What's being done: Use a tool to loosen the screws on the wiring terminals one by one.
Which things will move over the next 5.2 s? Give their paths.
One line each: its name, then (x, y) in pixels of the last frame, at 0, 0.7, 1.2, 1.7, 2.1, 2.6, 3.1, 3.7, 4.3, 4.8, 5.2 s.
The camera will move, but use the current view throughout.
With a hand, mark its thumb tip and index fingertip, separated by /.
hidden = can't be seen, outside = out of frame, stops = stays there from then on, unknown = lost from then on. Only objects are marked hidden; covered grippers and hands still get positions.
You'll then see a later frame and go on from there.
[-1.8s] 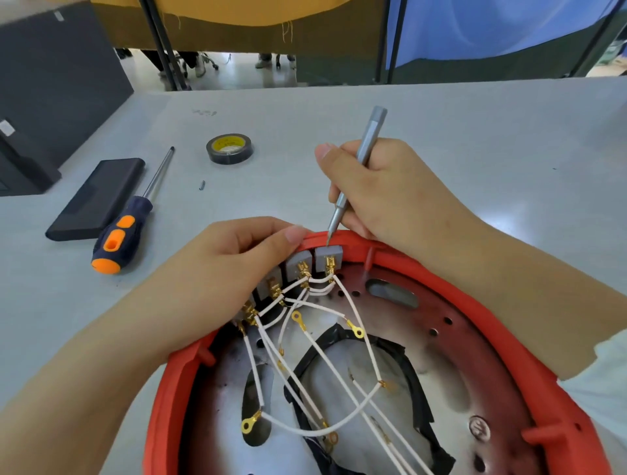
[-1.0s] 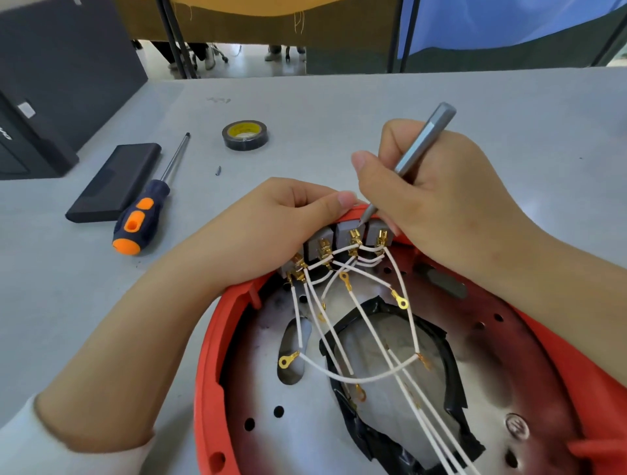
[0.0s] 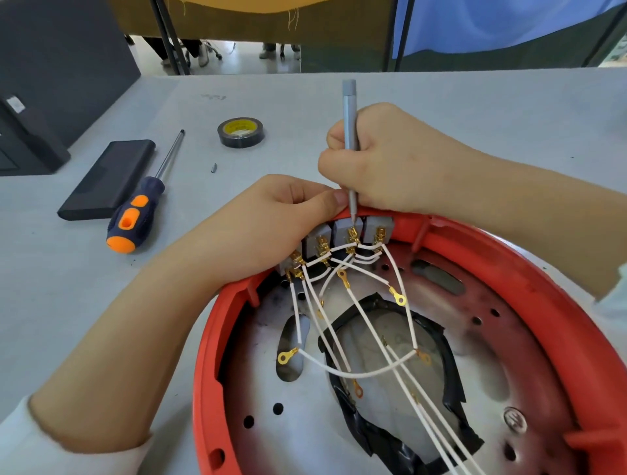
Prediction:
slim silver precision screwdriver: (351, 153) (390, 173) (347, 154) (339, 158) (383, 157) (341, 152) (334, 163) (375, 164) (381, 155) (379, 156) (388, 155)
left hand: (354, 186)/(359, 224) (349, 184)/(362, 229) (337, 176)/(347, 219) (334, 181)/(333, 225) (340, 181)/(370, 220) (336, 180)/(343, 232) (326, 187)/(319, 224) (338, 182)/(342, 243) (341, 183)/(371, 220) (343, 180)/(370, 218) (341, 185)/(364, 225)
right hand: (316, 155)/(360, 161) (335, 151)/(386, 182) (309, 157)/(352, 161) (307, 160)/(344, 173) (334, 142)/(378, 177) (304, 153)/(348, 173) (301, 160)/(337, 173) (325, 146)/(379, 182) (341, 134)/(373, 178) (341, 135)/(371, 181) (346, 127)/(381, 177)

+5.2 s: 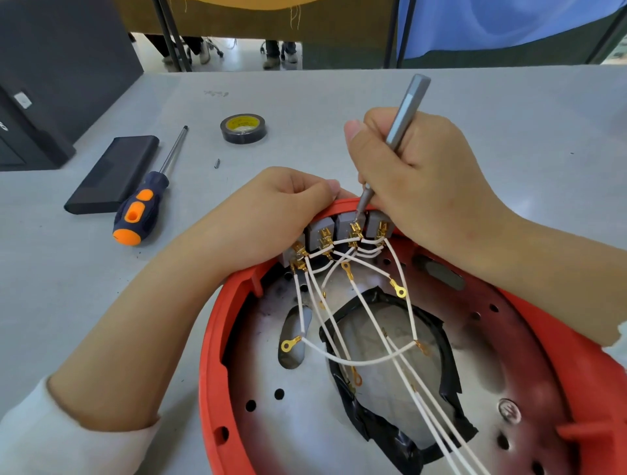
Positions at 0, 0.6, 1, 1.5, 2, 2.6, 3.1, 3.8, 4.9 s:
slim silver precision screwdriver: (389, 149) (378, 151) (401, 145) (399, 160) (391, 165) (383, 174) (344, 159) (392, 191) (383, 166)
round red appliance base with wiring: (396, 373) (397, 373) (400, 378) (409, 393) stops
left hand: (342, 179)/(365, 218) (340, 181)/(361, 219) (331, 193)/(362, 221) (351, 188)/(366, 228) (352, 191)/(351, 230) (347, 195)/(344, 239) (335, 196)/(344, 227) (345, 196)/(354, 234) (347, 193)/(360, 234)
right hand: (348, 121)/(382, 171) (341, 130)/(368, 179) (364, 115)/(384, 168) (344, 161)/(388, 191) (339, 161)/(382, 192) (334, 171)/(385, 193) (309, 167)/(357, 170) (334, 170)/(389, 200) (341, 171)/(394, 183)

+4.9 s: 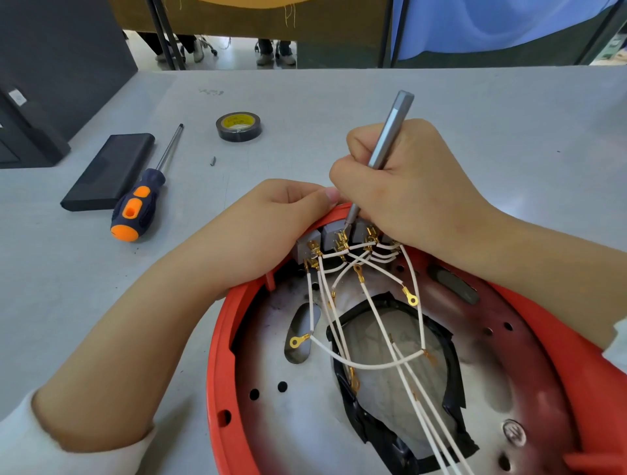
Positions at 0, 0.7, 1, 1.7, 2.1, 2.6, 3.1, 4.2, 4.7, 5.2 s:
slim silver precision screwdriver: (375, 163) (374, 164) (378, 163) (377, 164) (383, 154) (398, 139) (367, 146) (370, 174) (346, 153) (357, 157)
round red appliance base with wiring: (400, 379) (399, 380) (399, 379) (399, 378) (398, 378) (385, 355) (383, 377) stops
left hand: (341, 189)/(354, 228) (339, 188)/(359, 231) (340, 190)/(360, 227) (340, 188)/(361, 230) (339, 188)/(362, 225) (323, 184)/(356, 207) (344, 186)/(365, 217) (335, 189)/(348, 222) (338, 186)/(353, 218) (333, 188)/(355, 220)
right hand: (335, 167)/(385, 178) (330, 166)/(379, 181) (333, 164)/(384, 183) (333, 164)/(384, 183) (334, 151)/(377, 182) (368, 129)/(384, 158) (311, 142)/(363, 173) (318, 168)/(368, 185) (309, 169)/(347, 173) (317, 159)/(352, 183)

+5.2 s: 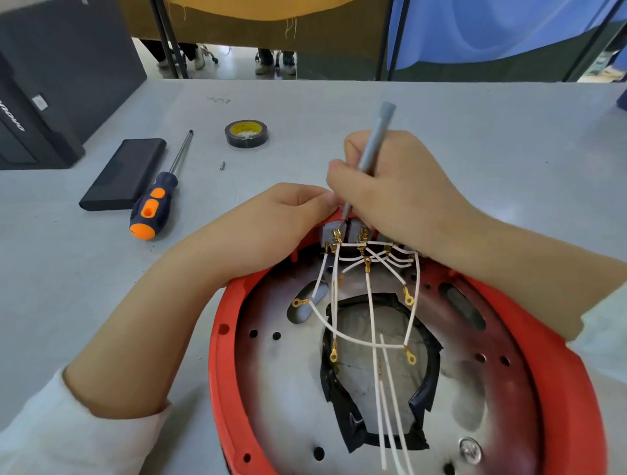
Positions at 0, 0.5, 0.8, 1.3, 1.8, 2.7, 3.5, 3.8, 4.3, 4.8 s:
slim silver precision screwdriver: (365, 165) (376, 170) (372, 175) (357, 170) (334, 163) (373, 180) (368, 190) (361, 187) (343, 161) (343, 162)
left hand: (342, 192)/(361, 221) (345, 192)/(359, 224) (345, 193)/(344, 229) (343, 192)/(347, 231) (331, 201)/(351, 214) (339, 194)/(346, 226) (350, 196)/(365, 231) (349, 197)/(356, 231) (334, 199)/(360, 224) (336, 199)/(361, 218)
right hand: (328, 166)/(361, 187) (333, 158)/(371, 189) (328, 164)/(370, 191) (317, 173)/(358, 185) (307, 170)/(341, 175) (326, 160)/(366, 189) (321, 168)/(367, 195) (316, 171)/(363, 192) (310, 170)/(352, 172) (312, 170)/(351, 172)

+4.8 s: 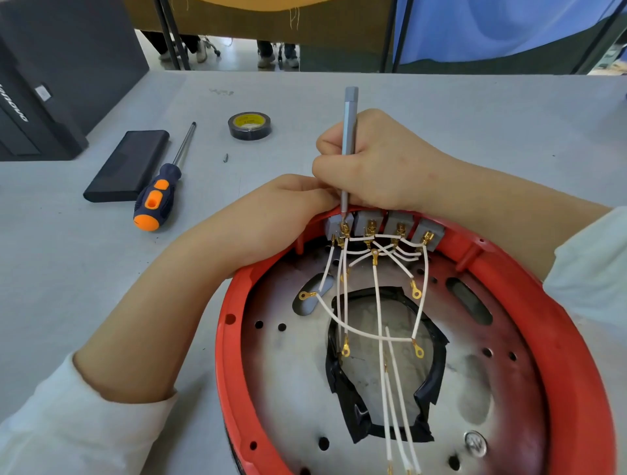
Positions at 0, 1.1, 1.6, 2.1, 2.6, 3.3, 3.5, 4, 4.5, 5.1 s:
slim silver precision screwdriver: (348, 153) (381, 161) (364, 156) (362, 157) (367, 161) (360, 158) (360, 158) (385, 142) (384, 154) (376, 160)
left hand: (340, 191)/(365, 210) (342, 191)/(372, 215) (345, 187)/(370, 219) (341, 189)/(365, 219) (341, 188)/(353, 223) (342, 190)/(365, 220) (342, 192)/(364, 222) (346, 186)/(362, 217) (345, 186)/(370, 213) (344, 187)/(358, 216)
right hand: (316, 161)/(357, 163) (336, 150)/(372, 183) (324, 147)/(364, 181) (324, 143)/(361, 178) (322, 142)/(363, 180) (320, 143)/(345, 186) (319, 147)/(346, 187) (349, 107)/(357, 179) (332, 148)/(372, 175) (335, 162)/(368, 178)

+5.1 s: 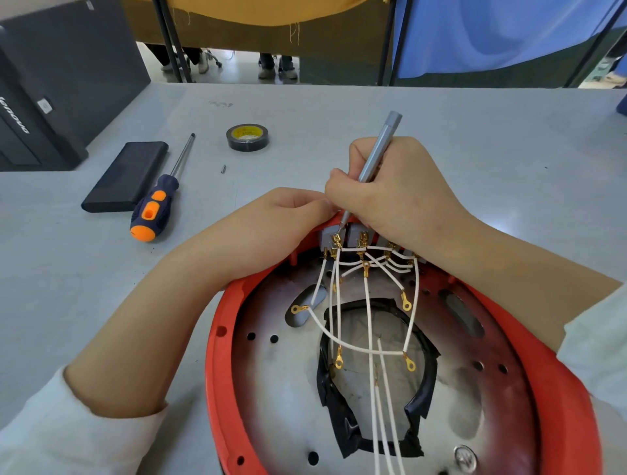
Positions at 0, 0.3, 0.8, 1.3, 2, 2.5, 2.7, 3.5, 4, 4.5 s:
slim silver precision screwdriver: (367, 173) (366, 174) (364, 174) (377, 160) (378, 154) (383, 173) (386, 173) (380, 168) (373, 160) (382, 164)
round red appliance base with wiring: (381, 371) (381, 371) (381, 373) (385, 369) (402, 351) (400, 358) stops
left hand: (336, 199)/(351, 227) (339, 198)/(360, 226) (346, 195)/(353, 225) (349, 196)/(366, 216) (340, 193)/(342, 216) (341, 194)/(341, 219) (342, 194)/(345, 217) (343, 195)/(347, 217) (341, 194)/(345, 211) (344, 194)/(348, 216)
right hand: (328, 175)/(359, 191) (321, 176)/(352, 195) (325, 182)/(367, 187) (313, 164)/(359, 185) (330, 154)/(368, 179) (338, 172)/(381, 190) (342, 171)/(384, 189) (338, 166)/(378, 186) (314, 182)/(353, 184) (354, 135)/(361, 183)

